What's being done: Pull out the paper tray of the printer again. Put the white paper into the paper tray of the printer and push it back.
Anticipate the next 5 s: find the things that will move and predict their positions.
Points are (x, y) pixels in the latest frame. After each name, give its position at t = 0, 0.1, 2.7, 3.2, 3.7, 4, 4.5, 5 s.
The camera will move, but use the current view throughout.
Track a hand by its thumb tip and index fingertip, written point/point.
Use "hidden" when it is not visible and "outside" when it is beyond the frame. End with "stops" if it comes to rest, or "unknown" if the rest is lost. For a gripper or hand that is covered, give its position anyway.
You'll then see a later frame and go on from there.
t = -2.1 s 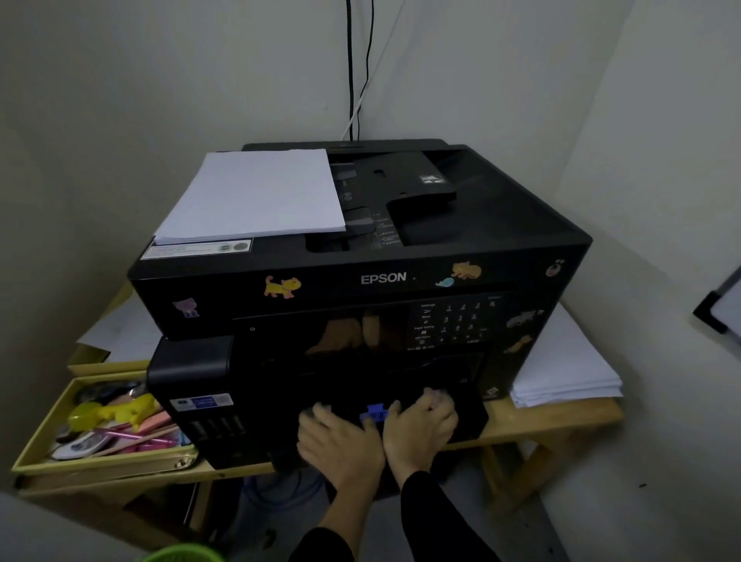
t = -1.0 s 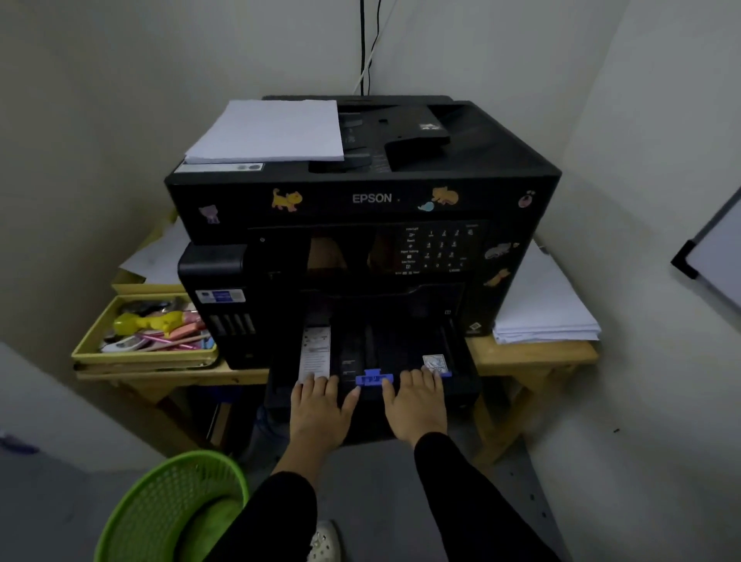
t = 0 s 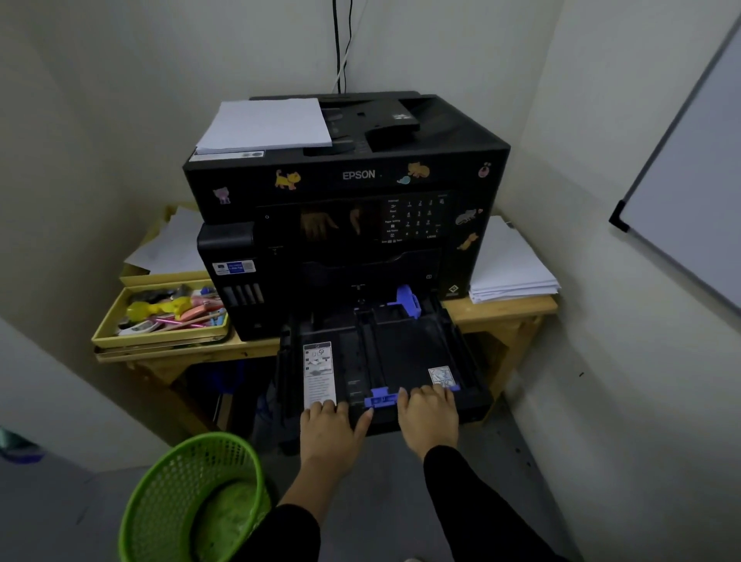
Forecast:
stack of white paper: (266, 125) (266, 125) (265, 41) (256, 24) (259, 23) (285, 28) (370, 146) (383, 315)
left hand: (366, 409)/(343, 409) (365, 406)/(341, 410) (211, 43)/(203, 46) (214, 66)/(208, 69) (211, 58)/(207, 59) (220, 45)/(220, 45) (307, 161)/(310, 154) (337, 333)/(335, 319)
right hand: (404, 387)/(414, 405) (405, 386)/(414, 407) (314, 52)/(313, 49) (300, 54)/(313, 45) (309, 52)/(315, 45) (345, 41)/(337, 47) (425, 167)/(417, 162) (428, 326)/(422, 314)

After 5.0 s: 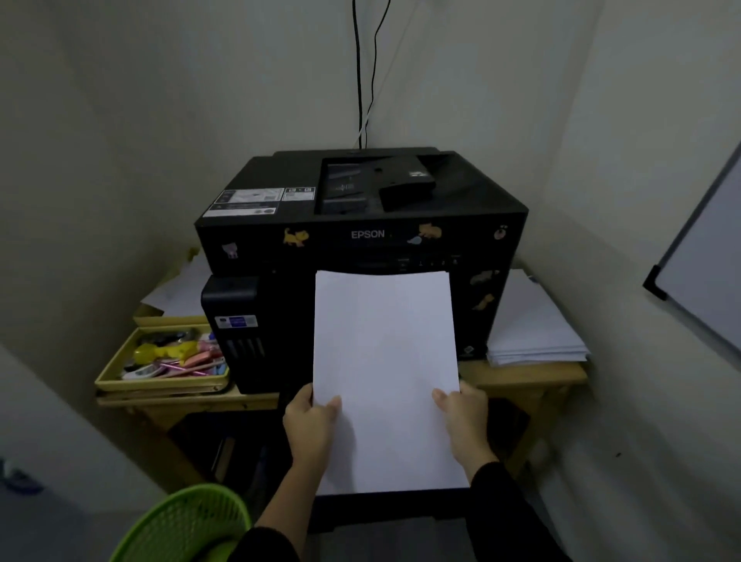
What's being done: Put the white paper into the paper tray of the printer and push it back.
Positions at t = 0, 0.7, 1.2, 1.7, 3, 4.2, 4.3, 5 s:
black printer paper tray: (388, 505) (388, 505) (388, 505) (388, 505) (388, 505) (388, 505) (388, 505) (380, 425)
stack of white paper: (387, 380) (380, 435) (375, 424) (373, 408) stops
left hand: (335, 400)/(335, 383) (329, 440)/(316, 452) (326, 431)/(319, 438) (325, 410)/(325, 416) (324, 412)/(302, 404) (343, 473)/(329, 398) (351, 472)/(337, 399) (356, 514)/(373, 435)
right hand: (437, 396)/(431, 383) (430, 438)/(432, 443) (423, 430)/(421, 433) (418, 406)/(418, 406) (415, 402)/(428, 395) (414, 466)/(406, 398) (410, 461)/(404, 400) (409, 509)/(387, 433)

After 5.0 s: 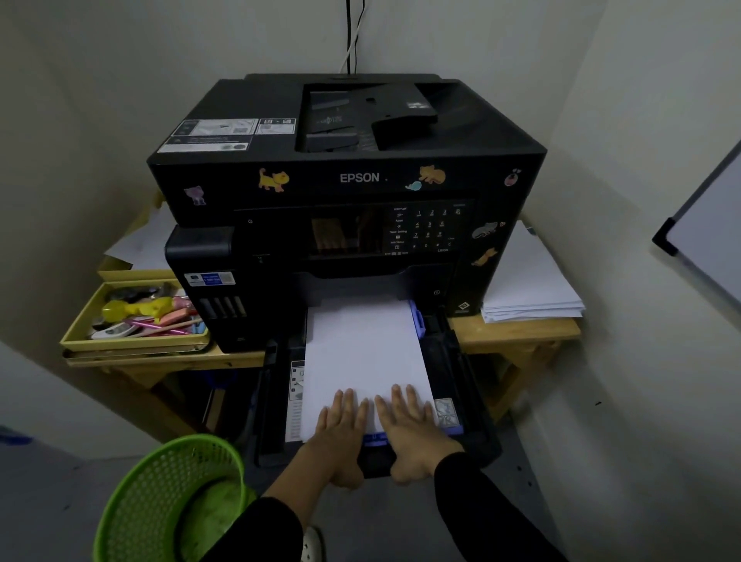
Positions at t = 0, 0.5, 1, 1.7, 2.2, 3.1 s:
black printer paper tray: (373, 388) (367, 362) (364, 343) (364, 312) (363, 306) (363, 299)
stack of white paper: (365, 365) (360, 335) (358, 316) (358, 297) hidden hidden
left hand: (347, 473)/(365, 395) (349, 405)/(356, 353) (336, 355)/(277, 362) (303, 264)/(316, 302) (308, 268)/(316, 304) (300, 267)/(314, 295)
right hand: (401, 466)/(379, 392) (390, 406)/(383, 349) (395, 356)/(448, 322) (417, 258)/(420, 298) (413, 263)/(408, 285) (415, 253)/(427, 289)

